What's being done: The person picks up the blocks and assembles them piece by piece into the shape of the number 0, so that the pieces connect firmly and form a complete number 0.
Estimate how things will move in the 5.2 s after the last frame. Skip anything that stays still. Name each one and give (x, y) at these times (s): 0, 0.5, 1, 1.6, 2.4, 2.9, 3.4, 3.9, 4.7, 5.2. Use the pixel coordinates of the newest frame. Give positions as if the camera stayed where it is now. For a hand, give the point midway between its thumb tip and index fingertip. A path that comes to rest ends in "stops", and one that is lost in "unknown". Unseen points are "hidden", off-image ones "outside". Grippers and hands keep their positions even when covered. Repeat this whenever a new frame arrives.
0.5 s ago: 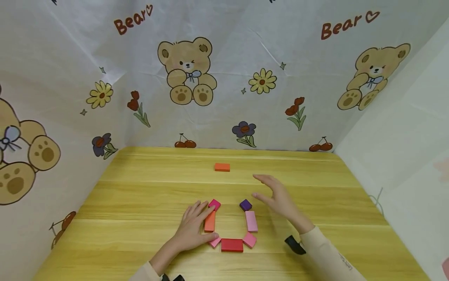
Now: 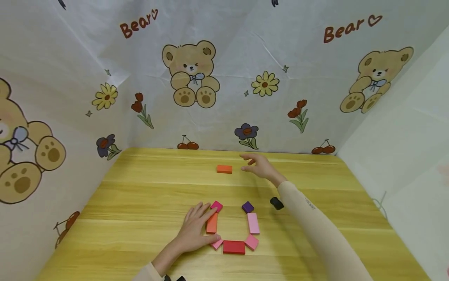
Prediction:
orange rectangular block: (224, 169) (224, 169) (224, 169) (226, 170) (234, 179) (235, 190) (234, 198) (233, 201) stops
right hand: (244, 162) (236, 165) (232, 169) (234, 172) (243, 181) (244, 192) (243, 199) (242, 202) stops

